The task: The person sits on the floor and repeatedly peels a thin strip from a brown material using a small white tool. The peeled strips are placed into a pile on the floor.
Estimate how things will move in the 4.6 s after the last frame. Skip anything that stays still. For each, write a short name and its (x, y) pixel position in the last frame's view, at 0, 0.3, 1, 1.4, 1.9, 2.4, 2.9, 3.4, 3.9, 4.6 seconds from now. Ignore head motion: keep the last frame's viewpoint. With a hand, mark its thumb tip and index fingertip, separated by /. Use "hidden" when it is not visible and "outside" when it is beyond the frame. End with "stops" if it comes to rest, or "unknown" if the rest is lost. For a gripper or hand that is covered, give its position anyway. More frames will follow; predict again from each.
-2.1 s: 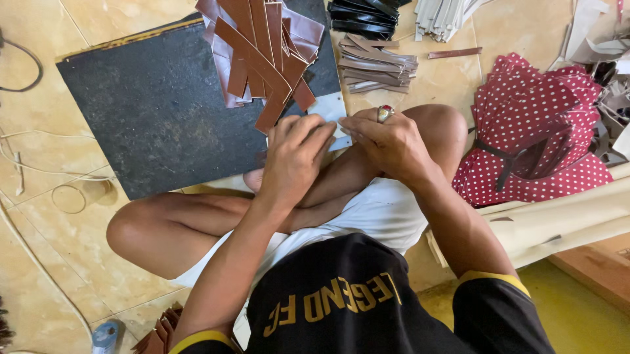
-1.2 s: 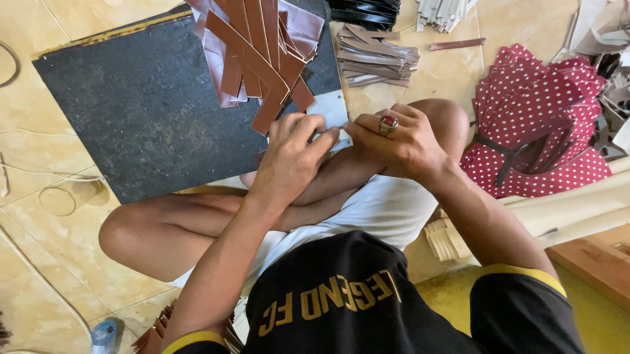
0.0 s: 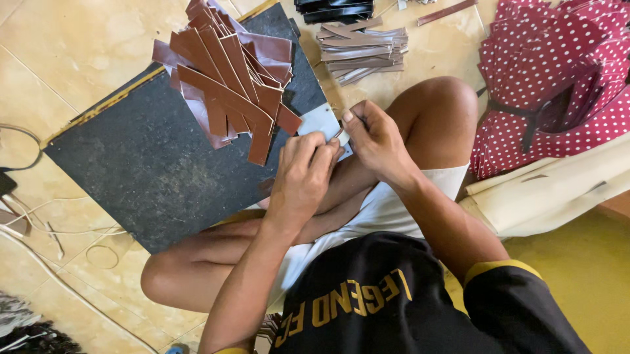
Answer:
brown leather strip: (336, 137) (343, 139) (345, 127) (387, 111) (320, 155) (320, 146) (321, 152) (325, 142) (330, 141) (332, 134)
left hand: (341, 151)/(333, 150) (342, 152)/(336, 153) (352, 151)/(346, 151) (345, 168)/(345, 151) (321, 166)/(318, 139) (318, 167)/(312, 149) (311, 175)/(317, 156) (321, 160)/(321, 151) (325, 161)/(322, 154) (330, 160)/(326, 158)
right hand: (345, 115)/(347, 126) (346, 111)/(349, 120) (347, 90)/(351, 103) (442, 85)/(428, 93) (356, 174)/(354, 165) (340, 148)/(327, 138) (352, 152)/(327, 148) (330, 126)/(332, 131) (335, 115)/(336, 125) (333, 100)/(335, 109)

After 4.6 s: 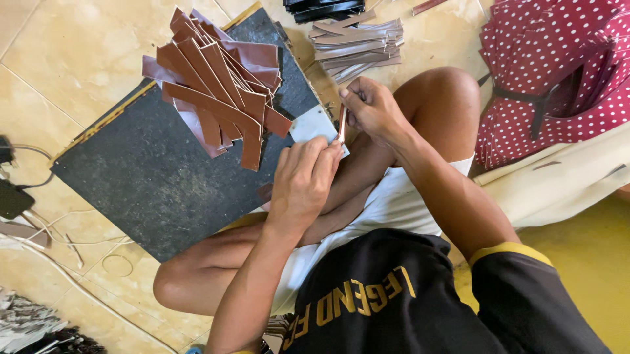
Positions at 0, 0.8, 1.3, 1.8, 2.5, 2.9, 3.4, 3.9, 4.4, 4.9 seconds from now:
brown leather strip: (342, 126) (451, 9) (441, 6) stops
brown leather strip: (252, 134) (252, 134) (256, 139) (282, 151) (306, 154) (320, 145) (325, 142) (337, 138) (343, 133) (346, 121)
left hand: (339, 152)/(335, 151) (277, 155)/(258, 138) (271, 164)/(252, 150) (281, 170)/(266, 148) (312, 170)/(301, 158) (321, 157)/(313, 137) (318, 161)/(319, 144) (331, 155)/(330, 144) (336, 151)/(330, 147) (341, 150)/(334, 141)
right hand: (341, 91)/(344, 100) (483, 8)/(483, 6) outside (373, 114)/(373, 97) (343, 148)/(335, 142) (340, 141)/(323, 132) (358, 140)/(336, 124) (344, 113)/(347, 124) (349, 96)/(351, 109) (350, 85)/(356, 101)

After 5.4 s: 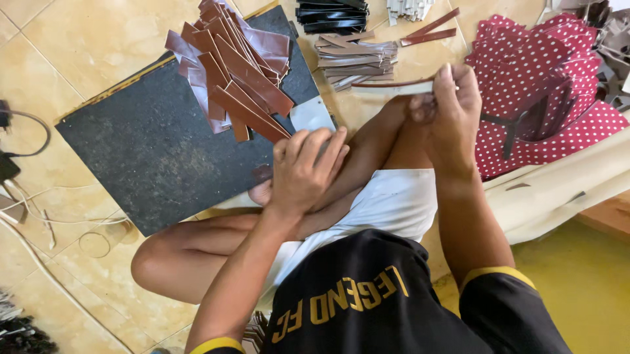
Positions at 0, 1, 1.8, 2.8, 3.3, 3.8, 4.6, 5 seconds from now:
brown leather strip: (396, 88) (315, 142) (323, 124) (330, 122) (335, 117) (341, 117) (454, 38) (433, 39)
left hand: (344, 150)/(341, 130) (317, 149)/(319, 133) (323, 149)/(327, 131) (328, 147)/(328, 138) (331, 145)/(329, 138) (341, 142)/(337, 134) (282, 133)/(246, 111) (274, 126)/(230, 109)
right hand: (447, 69)/(439, 76) (338, 138)/(330, 129) (342, 120)/(341, 123) (334, 106)/(336, 116) (329, 100)/(334, 112) (327, 91)/(335, 103) (468, 33)/(464, 29) (450, 37)/(449, 36)

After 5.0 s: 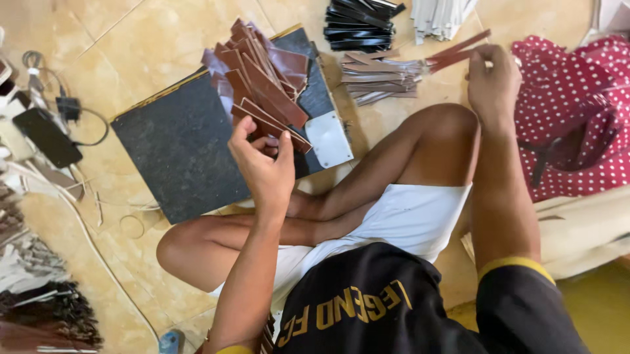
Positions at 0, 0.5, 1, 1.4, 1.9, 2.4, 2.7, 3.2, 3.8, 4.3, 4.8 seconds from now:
brown leather strip: hidden (284, 130) (285, 109) (323, 111) (340, 142) (343, 145) (349, 140) (347, 143) (351, 144) (355, 136) (368, 144)
long brown leather strip: (273, 125) (269, 119) (268, 104) (242, 91) stops
left hand: (288, 134)/(250, 116) (262, 125)/(234, 110) (281, 134)/(279, 107) (228, 97)/(210, 76) (338, 155)/(334, 136) (333, 159)/(336, 146) (336, 157)/(340, 144) (343, 153)/(338, 146) (346, 156)/(340, 149) (353, 153)/(345, 152) (344, 146)/(353, 131)
right hand: (477, 57)/(478, 56) (302, 150)/(316, 132) (317, 149)/(309, 141) (370, 126)/(359, 117) (352, 146)/(344, 132) (372, 157)/(346, 142) (361, 133)/(363, 131) (355, 123)/(356, 135) (358, 116)/(360, 126) (362, 108)/(362, 119) (406, 157)/(408, 157)

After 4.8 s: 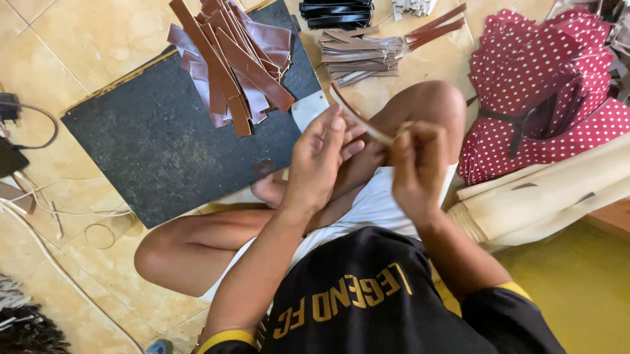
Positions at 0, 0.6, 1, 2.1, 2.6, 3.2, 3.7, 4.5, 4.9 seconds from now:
brown leather strip: (362, 122) (325, 129) (330, 131) (335, 128) (337, 130) (335, 127) (351, 104) (446, 42) (446, 42)
left hand: (337, 125)/(344, 109) (315, 144)/(318, 125) (314, 148)/(319, 131) (329, 141)/(329, 128) (334, 141)/(331, 133) (337, 139)/(333, 136) (339, 147)/(344, 127) (269, 87)/(228, 57) (270, 75)/(220, 51)
right hand: (404, 133)/(405, 133) (336, 132)/(329, 119) (344, 133)/(331, 127) (340, 107)/(341, 117) (339, 101)/(340, 111) (333, 95)/(337, 106) (372, 66)/(372, 74) (483, 28)/(487, 17) (430, 71)/(429, 65)

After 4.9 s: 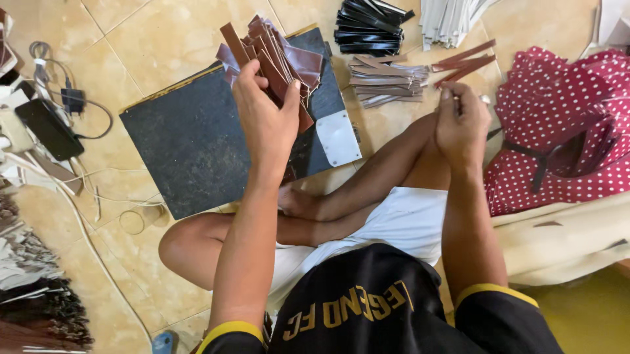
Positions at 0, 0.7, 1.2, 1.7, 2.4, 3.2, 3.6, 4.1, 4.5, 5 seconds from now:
brown leather strip: hidden (284, 87) (298, 108) (342, 140) (349, 136) (362, 132) (365, 128) (414, 100) (344, 134) (341, 137)
left hand: (296, 86)/(254, 62) (280, 67)/(267, 68) (289, 114)/(285, 111) (338, 151)/(335, 137) (337, 152)/(343, 141) (357, 142)/(351, 135) (359, 141)/(352, 137) (363, 149)/(361, 135) (340, 141)/(345, 122) (336, 146)/(337, 132)
right hand: (445, 93)/(445, 87) (417, 112)/(416, 107) (408, 120)/(407, 114) (355, 141)/(348, 130) (368, 127)/(365, 119) (372, 111)/(373, 123) (374, 106)/(378, 118) (460, 92)/(454, 96) (366, 171)/(367, 164) (353, 137)/(348, 129)

